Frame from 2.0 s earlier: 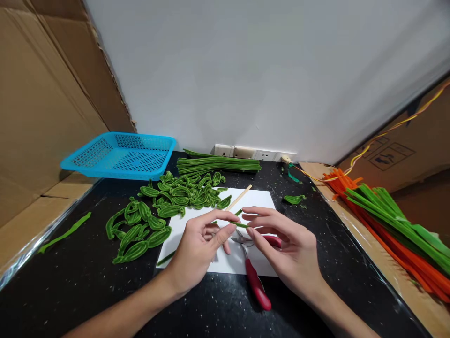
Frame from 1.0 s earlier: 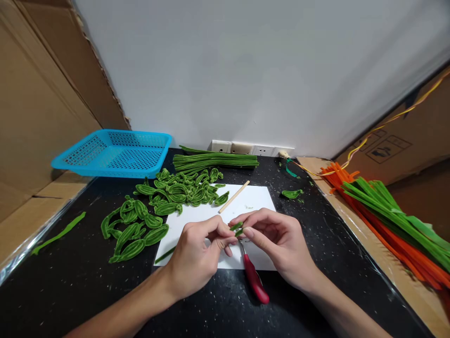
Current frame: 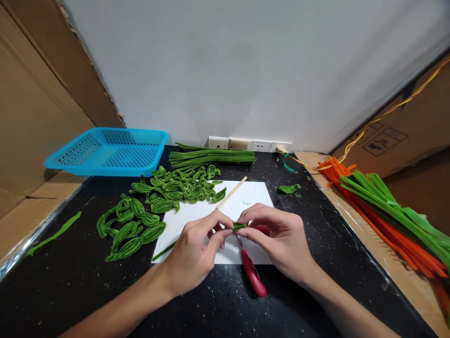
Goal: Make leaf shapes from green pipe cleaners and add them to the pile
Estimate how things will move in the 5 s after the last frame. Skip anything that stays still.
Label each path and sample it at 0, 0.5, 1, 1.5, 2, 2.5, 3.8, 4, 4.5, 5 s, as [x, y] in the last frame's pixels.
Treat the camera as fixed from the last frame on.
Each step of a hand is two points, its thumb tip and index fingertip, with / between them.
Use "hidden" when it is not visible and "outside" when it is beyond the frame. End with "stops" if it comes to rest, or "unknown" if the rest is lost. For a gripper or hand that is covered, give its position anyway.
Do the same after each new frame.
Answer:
short green pipe cleaner (leaf piece): [238, 225] [236, 225] [232, 224] [231, 227] [229, 227] [233, 228] [230, 232] [236, 234] [230, 229] [230, 232]
left hand: [228, 230]/[233, 232] [235, 228]/[238, 224] [239, 226]/[232, 232] [237, 228]/[235, 238] [232, 231]/[237, 234] [232, 232]/[235, 236] [233, 236]/[239, 241] [229, 238]/[239, 245] [235, 229]/[232, 237] [237, 233]/[236, 242]
right hand: [238, 230]/[239, 225] [241, 226]/[241, 226] [250, 235]/[237, 229] [241, 232]/[236, 233] [233, 232]/[236, 236] [238, 226]/[240, 234] [235, 230]/[239, 246] [236, 229]/[239, 246] [247, 237]/[237, 230] [243, 236]/[238, 241]

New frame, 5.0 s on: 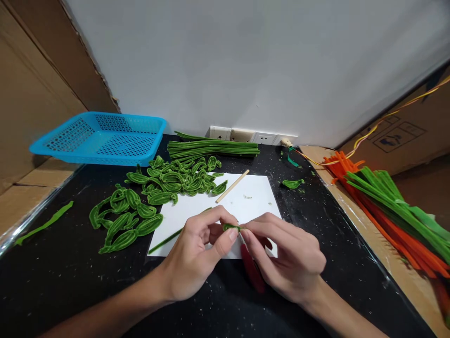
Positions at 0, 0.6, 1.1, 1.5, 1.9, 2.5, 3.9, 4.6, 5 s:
left hand: [239, 229]/[238, 238] [230, 237]/[239, 243] [239, 229]/[239, 238] [240, 234]/[239, 242] [229, 235]/[234, 245] [236, 225]/[239, 230] [234, 231]/[235, 245] [248, 254]/[245, 266] [246, 250]/[234, 271]
right hand: [247, 232]/[240, 237] [238, 228]/[241, 241] [247, 232]/[242, 229] [246, 237]/[239, 234] [238, 227]/[238, 242] [243, 225]/[239, 230] [237, 225]/[241, 240] [254, 244]/[252, 262] [249, 241]/[246, 255]

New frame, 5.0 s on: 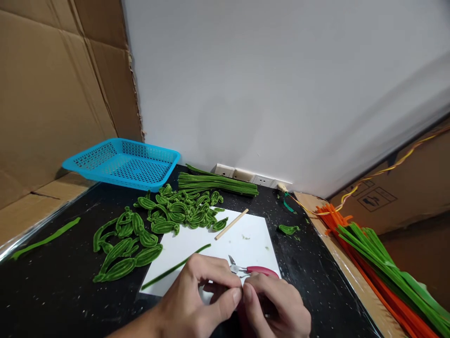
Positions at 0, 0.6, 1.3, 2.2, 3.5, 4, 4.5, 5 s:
short green pipe cleaner (leaf piece): hidden [234, 279] [237, 269] [229, 268] [233, 269] [236, 264] [238, 266] [238, 272]
left hand: [243, 295]/[230, 320] [239, 284]/[240, 292] [241, 267]/[235, 288] [226, 268]/[214, 291] [231, 274]/[221, 299] [237, 255]/[234, 285] [245, 269]/[234, 283] [249, 281]/[230, 293]
right hand: [245, 287]/[242, 303] [245, 273]/[249, 299] [242, 267]/[240, 286] [236, 267]/[233, 284] [240, 272]/[234, 275] [243, 266]/[237, 258] [245, 268]/[238, 262] [242, 271]/[237, 278]

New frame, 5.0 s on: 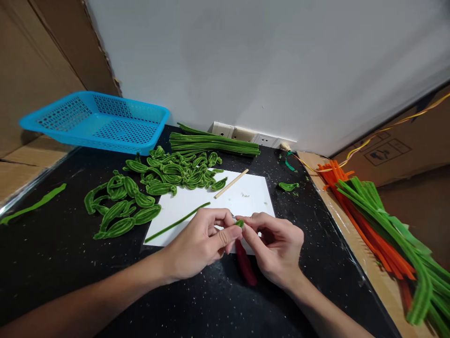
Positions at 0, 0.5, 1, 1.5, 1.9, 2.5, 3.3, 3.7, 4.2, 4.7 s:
short green pipe cleaner (leaf piece): [239, 223] [237, 222] [240, 220] [237, 213] [233, 214] hidden hidden hidden hidden hidden
straight cut green pipe cleaner: [178, 222] [178, 222] [178, 222] [178, 222] [178, 222] [178, 222] [178, 222] [181, 215] [175, 234] [169, 255]
left hand: [250, 230]/[231, 241] [246, 227]/[236, 243] [248, 231]/[237, 232] [241, 221]/[235, 211] [232, 216]/[233, 214] [197, 172]/[196, 168] [186, 167]/[193, 173] [191, 219]/[187, 215] [197, 197]/[199, 203] [194, 217]/[212, 206]
right hand: [242, 223]/[238, 228] [240, 225]/[235, 222] [243, 219]/[237, 221] [242, 216]/[238, 214] [238, 218]/[237, 222] [246, 214]/[242, 215] [235, 215]/[232, 223] [239, 236]/[245, 195] [229, 245]/[238, 187] [232, 143]/[228, 139]

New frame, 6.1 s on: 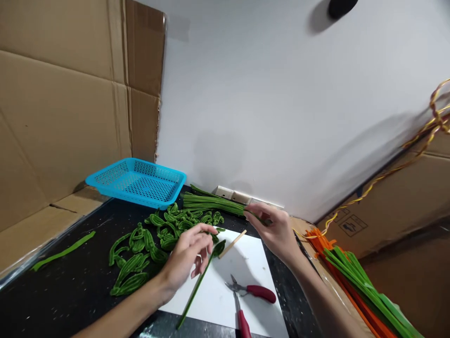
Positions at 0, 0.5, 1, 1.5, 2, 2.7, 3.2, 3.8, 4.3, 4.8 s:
long green pipe cleaner: [236, 210] [238, 245] [242, 277] [243, 256] [246, 268] [227, 321] [232, 292] [230, 295] [233, 284] [232, 285]
left hand: [212, 235]/[215, 235] [214, 233]/[224, 250] [238, 280]/[233, 281] [231, 260]/[224, 261] [226, 244]/[218, 247] [221, 237]/[219, 238] [220, 232]/[215, 231] [218, 232]/[217, 224] [214, 231]/[214, 225] [214, 231]/[214, 223]
right hand: [247, 212]/[245, 212] [257, 252]/[254, 254] [262, 259]/[256, 255] [256, 257]/[254, 246] [245, 272]/[245, 265] [230, 327]/[217, 317] [227, 295]/[226, 298] [225, 296]/[228, 305] [231, 287]/[231, 296] [229, 287]/[230, 294]

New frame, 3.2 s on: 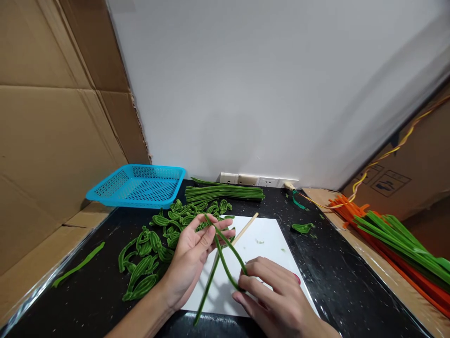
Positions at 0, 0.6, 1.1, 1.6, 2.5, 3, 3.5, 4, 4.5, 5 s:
long green pipe cleaner: [241, 285] [240, 288] [244, 276] [242, 277] [242, 274] [241, 273] [241, 274] [238, 280] [237, 288] [237, 284]
right hand: [239, 289]/[238, 291] [236, 290]/[242, 298] [242, 279]/[244, 288] [240, 279]/[243, 286] [240, 277]/[243, 286] [240, 275]/[243, 288] [239, 278]/[242, 290] [235, 286]/[244, 298] [233, 296]/[246, 307] [235, 288]/[247, 305]

